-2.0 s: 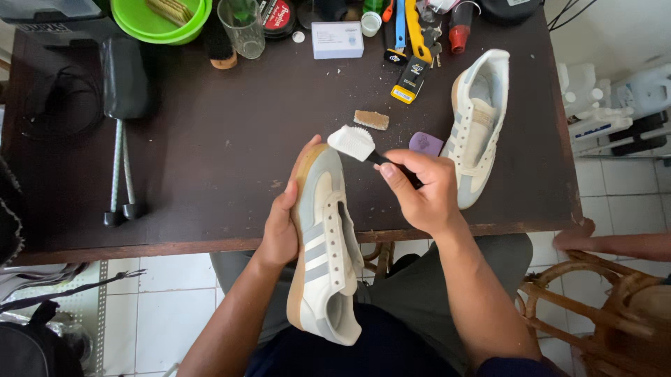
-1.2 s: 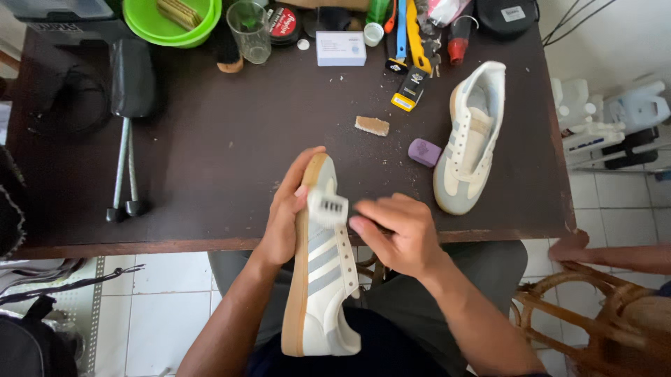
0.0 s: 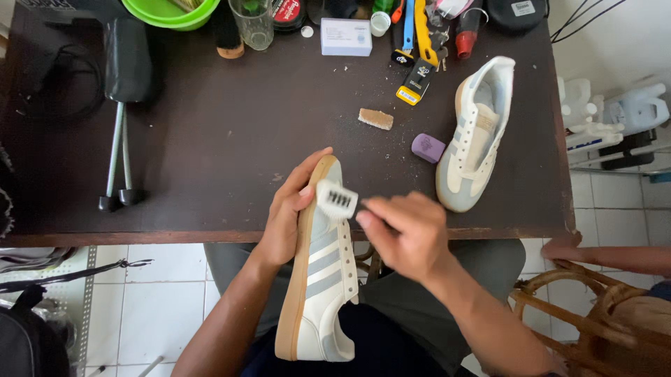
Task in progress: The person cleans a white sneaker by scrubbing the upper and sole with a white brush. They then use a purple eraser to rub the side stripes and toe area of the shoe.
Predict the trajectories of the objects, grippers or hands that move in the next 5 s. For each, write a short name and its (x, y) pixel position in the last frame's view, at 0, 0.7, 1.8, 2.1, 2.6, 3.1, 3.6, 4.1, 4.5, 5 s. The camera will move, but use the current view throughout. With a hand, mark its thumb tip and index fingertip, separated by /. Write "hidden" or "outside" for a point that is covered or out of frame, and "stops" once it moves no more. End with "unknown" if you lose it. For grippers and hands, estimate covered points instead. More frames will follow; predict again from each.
white sneaker with gray stripes: (318, 262) (318, 265) (318, 277) (316, 281) (309, 286) (309, 293) (310, 289) stops
white brush with black handle: (352, 206) (365, 216) (377, 186) (350, 254) (390, 182) (333, 276) (385, 190) (376, 208) (361, 258) (385, 287)
left hand: (312, 197)/(327, 158) (312, 200)/(324, 160) (316, 204)/(333, 162) (315, 206)/(332, 165) (316, 208)/(355, 178) (318, 209)/(352, 178) (318, 211)/(361, 184) (317, 213)/(354, 178) (319, 215)/(354, 181) (321, 215)/(357, 171)
right hand: (363, 220)/(362, 216) (379, 228)/(377, 231) (390, 200)/(387, 188) (365, 266)/(361, 253) (403, 192)/(411, 187) (353, 292)/(356, 271) (398, 205)/(404, 197) (389, 227)/(392, 215) (378, 275)/(375, 259) (389, 245)/(356, 204)

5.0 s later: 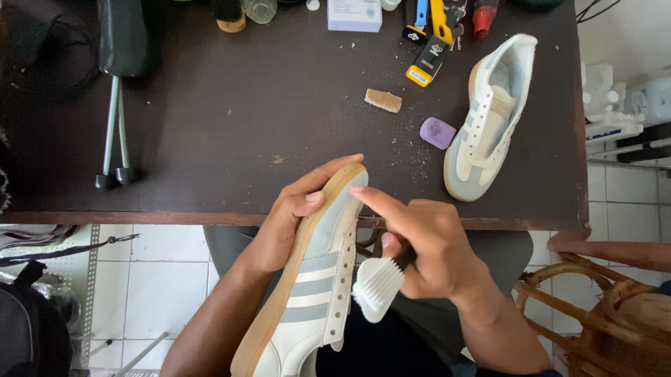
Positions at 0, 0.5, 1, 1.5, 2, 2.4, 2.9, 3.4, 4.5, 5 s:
white brush with black handle: (386, 279) (360, 299) (353, 330) (372, 261) (345, 311) (347, 317) (351, 283) (352, 301) (343, 338) (350, 322)
left hand: (321, 200)/(360, 154) (326, 202)/(367, 168) (322, 201)/(364, 166) (324, 202)/(363, 167) (326, 201)/(364, 166) (327, 201)/(360, 168) (329, 198)/(360, 168) (331, 196)/(357, 167) stops
right hand: (392, 234)/(358, 189) (382, 273)/(341, 230) (366, 293)/(326, 255) (399, 254)/(356, 192) (375, 270)/(330, 240) (400, 286)/(333, 245) (407, 265)/(343, 219) (411, 274)/(344, 230) (385, 306)/(329, 266) (378, 291)/(332, 253)

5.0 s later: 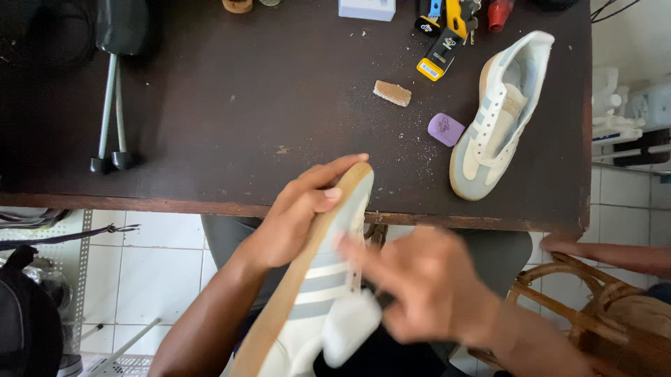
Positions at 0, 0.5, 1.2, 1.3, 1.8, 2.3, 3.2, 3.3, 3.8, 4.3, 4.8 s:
white sneaker with gray stripes: (313, 272) (313, 246) (298, 251) (292, 249) (306, 229) (344, 226) (367, 175) (366, 174) (362, 169) (345, 146) (340, 147)
white brush with black handle: (358, 322) (373, 224) (369, 222) (366, 237) (394, 188) (379, 198) (334, 324) (337, 313) (342, 313) (371, 180) (345, 177)
left hand: (333, 198)/(366, 165) (310, 170)/(358, 132) (291, 178)/(352, 141) (289, 181)/(357, 141) (257, 161)/(292, 109) (217, 193)/(358, 180) (292, 225)/(351, 147) (289, 227)/(345, 153) (287, 215)/(342, 137) (290, 181)/(317, 124) (293, 169)/(319, 117)
right hand: (386, 290)/(342, 251) (399, 217)/(358, 170) (391, 205)/(358, 163) (381, 216)/(350, 176) (381, 192)/(360, 175) (381, 209)/(357, 170) (340, 291)/(311, 243) (353, 283)/(323, 229) (344, 265)/(319, 240) (388, 191)/(377, 192) (360, 175)/(357, 177)

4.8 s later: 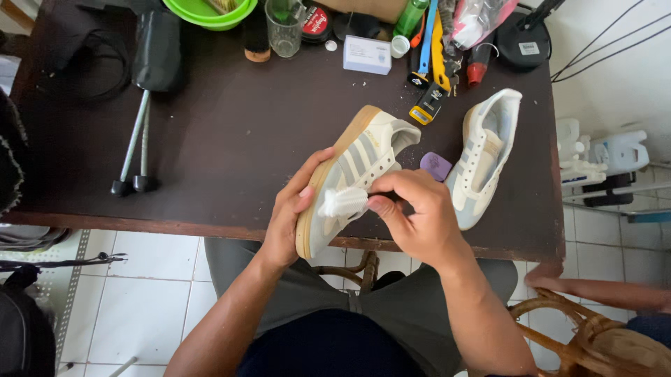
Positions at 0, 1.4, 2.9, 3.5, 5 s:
white sneaker with gray stripes: (351, 176) (365, 198) (341, 168) (348, 173) (254, 147)
white brush with black handle: (356, 201) (406, 147) (344, 302) (360, 306) (461, 138)
left hand: (311, 193)/(333, 151) (331, 209)/(353, 167) (284, 176)/(307, 141) (294, 178)/(315, 147) (181, 180)/(214, 135)
right hand: (370, 200)/(367, 201) (444, 120)/(452, 154) (343, 260)/(337, 213) (360, 254)/(345, 245) (454, 172)/(450, 150)

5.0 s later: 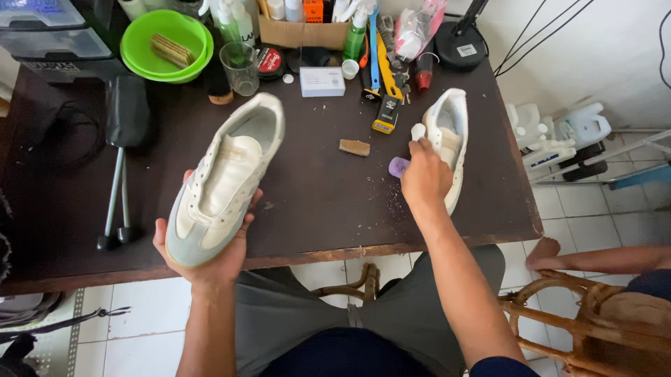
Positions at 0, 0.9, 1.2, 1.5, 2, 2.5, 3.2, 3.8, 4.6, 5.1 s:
white sneaker with gray stripes: (224, 180) (292, 192) (307, 193) (315, 199) (311, 203) (316, 206) (316, 201) (331, 203) (339, 216) (343, 198)
purple eraser: (398, 167) (377, 164) (377, 175) (384, 183) (389, 198) (386, 207) (353, 202) (404, 189) stops
left hand: (158, 222)/(186, 175) (228, 223)/(254, 169) (264, 249)/(276, 176) (273, 226)/(291, 187) (277, 235)/(282, 179) (283, 237)/(287, 185) (298, 230)/(288, 178) (306, 222)/(303, 181) (306, 220)/(320, 188) (318, 215)/(314, 178)
right hand: (419, 170)/(412, 151) (385, 169)/(392, 147) (385, 173)/(383, 158) (392, 195)/(384, 170) (392, 210)/(390, 186) (387, 217)/(387, 194) (352, 215)/(346, 184) (394, 188)/(391, 172) (397, 190)/(391, 178) (395, 191)/(389, 180)

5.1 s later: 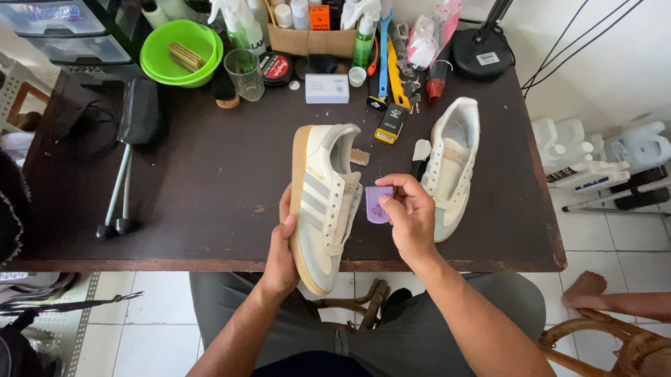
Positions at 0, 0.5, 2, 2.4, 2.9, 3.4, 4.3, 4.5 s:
white sneaker with gray stripes: (324, 206) (324, 203) (305, 215) (326, 219) (330, 262) (327, 255) (302, 201) (296, 204)
purple eraser: (379, 204) (372, 200) (400, 169) (415, 154) (388, 158) (377, 151) (357, 170) (359, 174)
left hand: (293, 222)/(298, 184) (296, 217)/(300, 178) (332, 245)/(324, 214) (277, 300)/(289, 290) (300, 291)/(314, 239) (317, 291)/(334, 269) (301, 216)/(310, 196) (297, 218)/(304, 198)
right hand: (383, 203)/(379, 191) (379, 202)/(375, 185) (404, 179)/(406, 167) (419, 160)/(416, 163) (389, 163)/(386, 156) (379, 157)/(371, 161) (355, 175)/(361, 154) (350, 187)/(363, 164)

